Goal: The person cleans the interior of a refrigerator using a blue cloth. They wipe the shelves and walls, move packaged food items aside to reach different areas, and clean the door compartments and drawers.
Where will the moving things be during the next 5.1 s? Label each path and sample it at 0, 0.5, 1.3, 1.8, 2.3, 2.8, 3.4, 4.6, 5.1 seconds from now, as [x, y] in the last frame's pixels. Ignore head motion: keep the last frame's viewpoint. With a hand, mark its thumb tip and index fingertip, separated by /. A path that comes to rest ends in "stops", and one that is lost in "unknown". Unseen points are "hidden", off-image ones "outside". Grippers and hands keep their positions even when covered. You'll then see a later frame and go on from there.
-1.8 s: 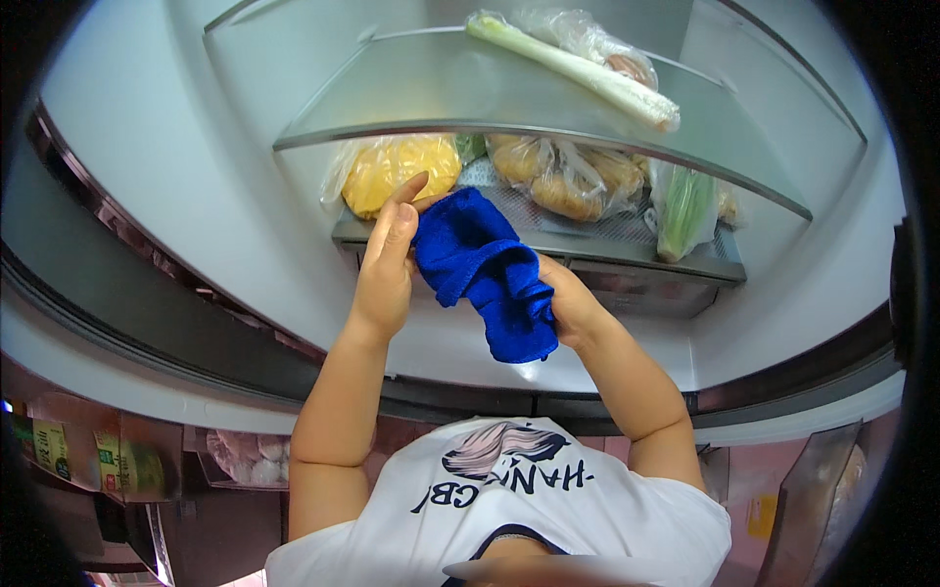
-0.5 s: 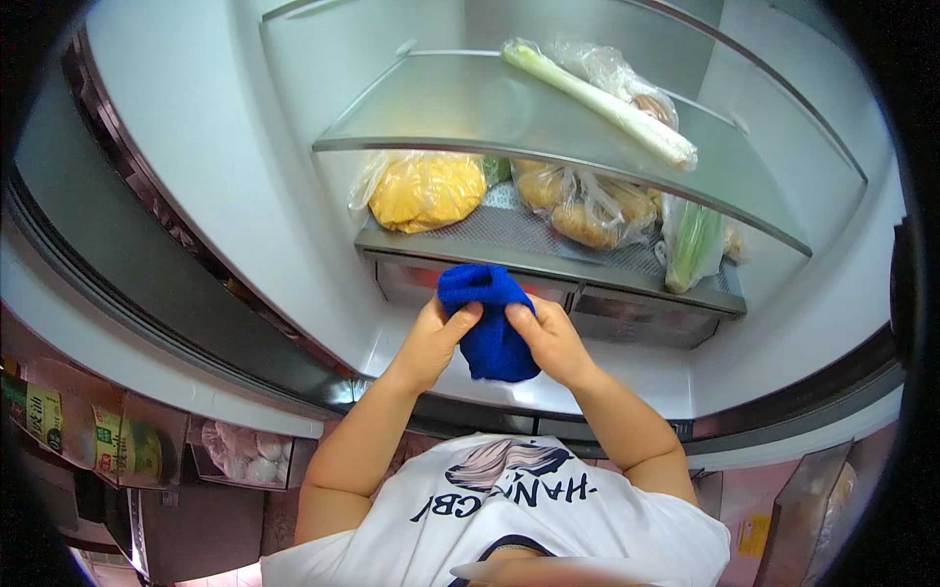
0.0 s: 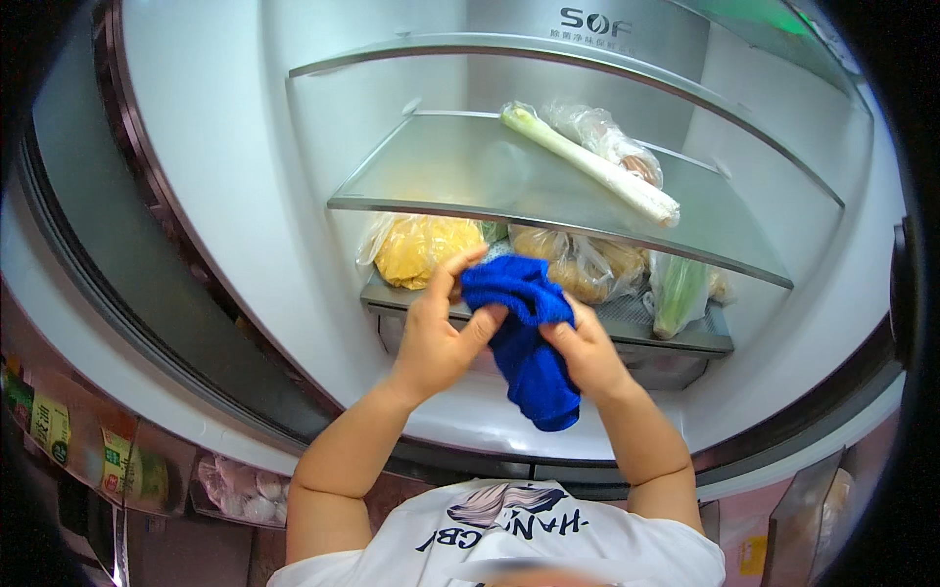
blue cloth: [526, 335] [546, 182] [503, 170] [455, 121] [422, 142] [449, 135] [438, 146] [419, 368] [443, 394]
left hand: [502, 310]/[480, 256] [500, 223]/[495, 187] [430, 175]/[429, 161] [422, 197]/[427, 189] [423, 195]/[429, 189] [464, 219]/[464, 194] [474, 221]/[475, 202] [524, 451]/[532, 441] [505, 461]/[507, 454]
right hand: [539, 318]/[520, 292] [555, 201]/[560, 165] [474, 157]/[489, 146] [453, 121]/[453, 111] [408, 137]/[391, 135] [435, 104]/[427, 97] [415, 130]/[403, 127] [429, 358]/[397, 343] [449, 401]/[447, 371]

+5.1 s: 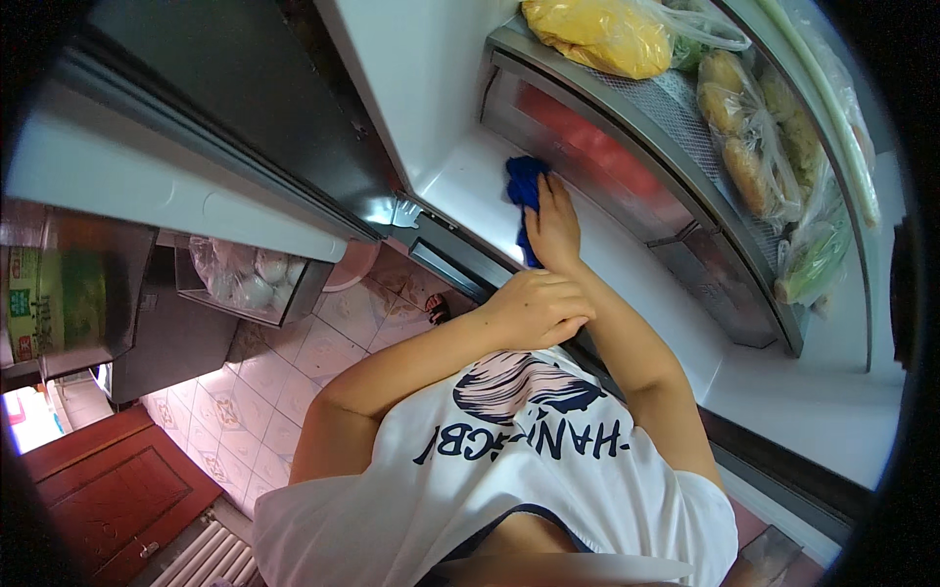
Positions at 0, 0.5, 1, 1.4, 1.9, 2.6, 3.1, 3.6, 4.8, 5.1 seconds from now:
blue cloth: [526, 198] [427, 212] [415, 313] [449, 306] [569, 356] [452, 265] [415, 236] [408, 232] [408, 247] [408, 216]
left hand: [580, 322]/[587, 314] [547, 313]/[552, 305] [554, 358]/[561, 348] [558, 396]/[562, 387] [506, 418]/[513, 412] [377, 335]/[384, 333] [359, 322]/[365, 318] [368, 317]/[376, 313] [392, 341]/[396, 335] [397, 340]/[402, 335]
right hand: [528, 209]/[542, 174] [453, 230]/[436, 201] [436, 326]/[421, 300] [469, 326]/[465, 295] [570, 355]/[594, 342] [459, 286]/[464, 260] [424, 259]/[420, 236] [421, 248]/[422, 223] [422, 262]/[413, 234] [416, 236]/[415, 214]

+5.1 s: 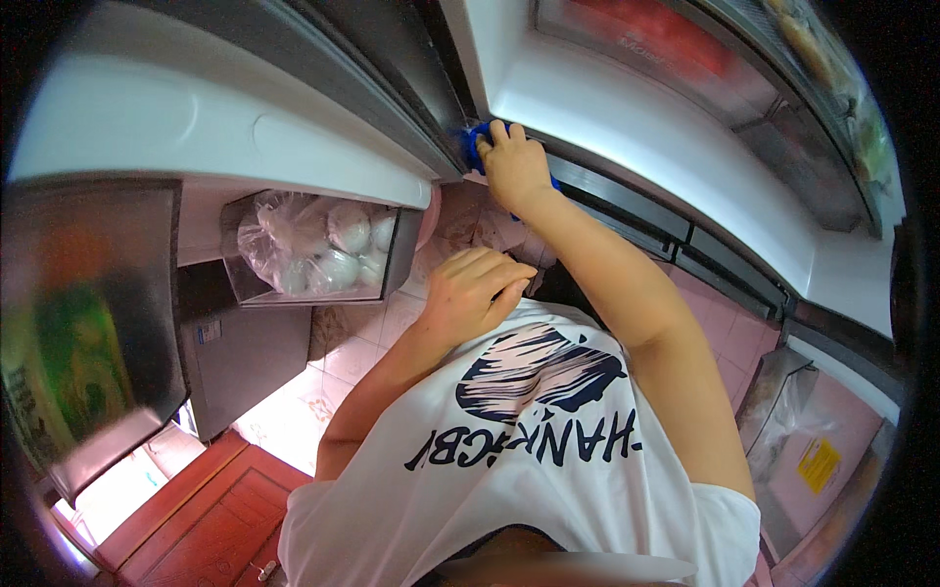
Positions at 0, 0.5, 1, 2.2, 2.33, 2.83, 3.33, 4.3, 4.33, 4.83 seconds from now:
blue cloth: [479, 147] [496, 170] [488, 205] [490, 189] [496, 180] [471, 164] [560, 223] [588, 99] [589, 96] [549, 122]
left hand: [519, 280]/[523, 273] [521, 278]/[523, 271] [514, 275]/[516, 267] [520, 287]/[524, 277] [511, 286]/[514, 277] [510, 285]/[517, 278] [509, 239]/[500, 199] [521, 241]/[525, 224] [520, 241]/[524, 224] [537, 243]/[543, 232]
right hand: [495, 166]/[485, 144] [513, 187]/[496, 154] [505, 212]/[486, 187] [506, 199]/[487, 161] [515, 172]/[499, 127] [480, 172]/[469, 129] [576, 210]/[567, 179] [540, 88]/[530, 61] [542, 81]/[532, 57] [535, 145]/[516, 117]

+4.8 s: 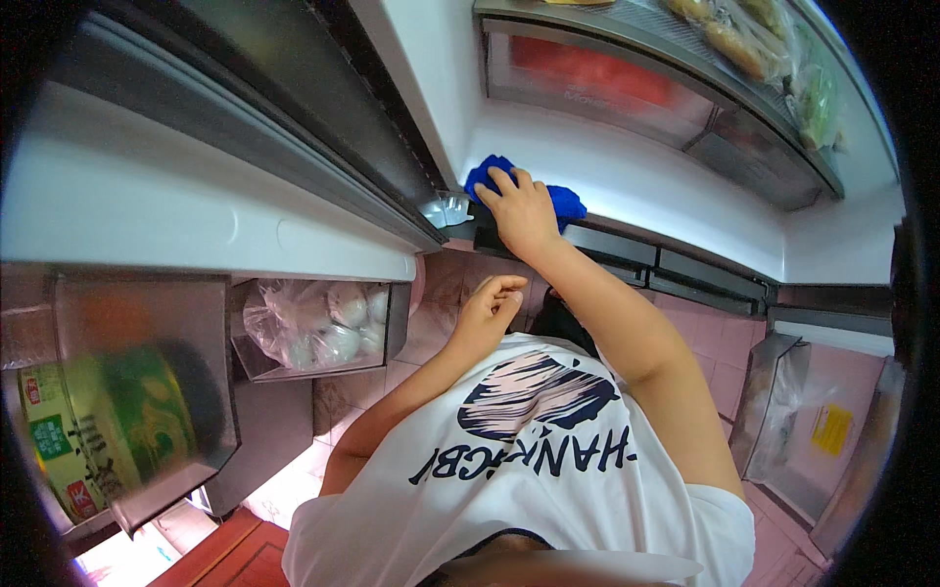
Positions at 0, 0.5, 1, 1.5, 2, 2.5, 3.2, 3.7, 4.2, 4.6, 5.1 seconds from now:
blue cloth: [514, 183] [529, 157] [528, 181] [526, 173] [535, 168] [616, 180] [743, 255] [669, 196] [759, 224] [767, 241] [761, 291]
left hand: [517, 297]/[522, 286] [502, 306]/[506, 294] [507, 314]/[510, 303] [512, 302]/[517, 291] [501, 307]/[507, 296] [558, 301]/[563, 292] [648, 263]/[652, 255] [657, 240]/[658, 200] [751, 252]/[745, 217] [761, 266]/[762, 233] [749, 319]/[757, 287]
right hand: [504, 207]/[483, 184] [496, 161]/[488, 149] [505, 193]/[489, 172] [489, 177]/[486, 158] [490, 156]/[488, 132] [605, 180]/[606, 153] [737, 272]/[750, 245] [655, 212]/[659, 184] [743, 224]/[756, 214] [755, 238]/[767, 232] [748, 285]/[760, 289]

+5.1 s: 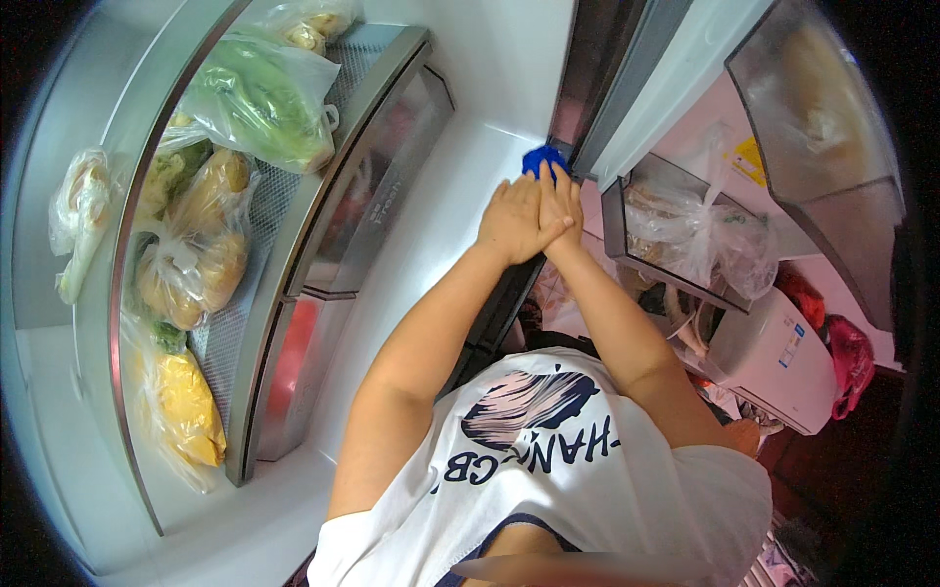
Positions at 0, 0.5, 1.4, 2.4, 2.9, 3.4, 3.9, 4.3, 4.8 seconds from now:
blue cloth: [545, 166] [555, 223] [489, 324] [493, 346] [527, 289] [506, 330] [566, 205] [608, 260] [567, 222]
left hand: [568, 223]/[536, 180] [535, 287]/[534, 246] [461, 261]/[454, 229] [518, 383]/[520, 378] [517, 370]/[521, 365] stops
right hand: [532, 190]/[543, 164] [567, 241]/[568, 202] [502, 331]/[484, 313] [512, 345]/[498, 339] [534, 285]/[521, 280] [510, 338]/[496, 333] [572, 206]/[556, 198] [603, 240]/[606, 229] [570, 217]/[572, 192]

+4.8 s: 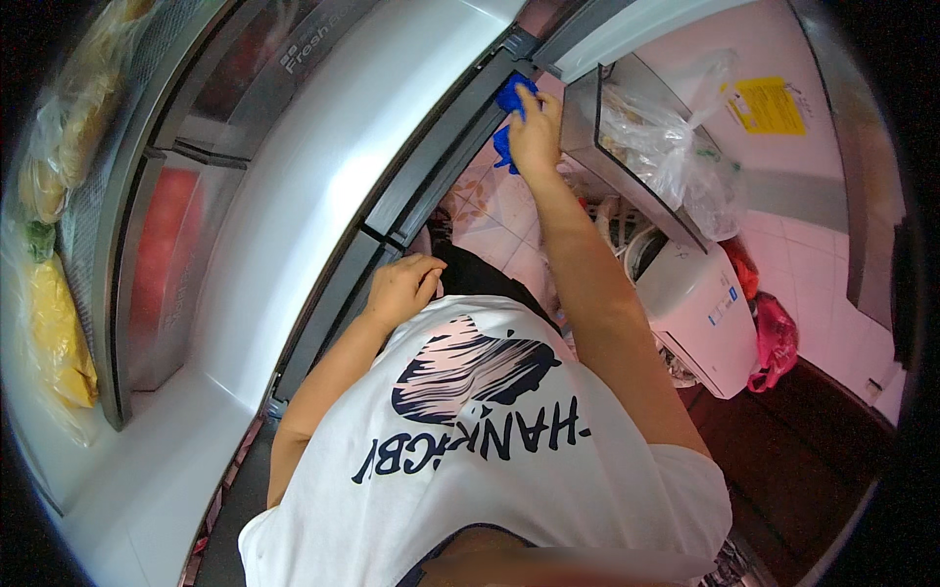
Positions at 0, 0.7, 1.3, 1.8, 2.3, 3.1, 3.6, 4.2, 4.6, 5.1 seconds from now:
blue cloth: [511, 117] [521, 210] [497, 268] [536, 242] [524, 246] [368, 246] [342, 365] [390, 274] [384, 276] [341, 356]
left hand: [436, 274]/[440, 268] [441, 272]/[444, 263] [472, 246]/[473, 242] [511, 244]/[504, 202] [495, 247]/[477, 224] [375, 324]/[376, 310] [383, 339]/[377, 324] [388, 330]/[386, 316] [386, 326]/[383, 312] [388, 334]/[383, 321]
right hand: [516, 113]/[524, 88] [530, 192]/[526, 175] [520, 240]/[495, 219] [534, 213]/[523, 210] [502, 224]/[501, 201] [389, 253]/[358, 242] [366, 350]/[339, 358] [415, 272]/[388, 269] [397, 269]/[382, 264] [356, 352]/[341, 353]

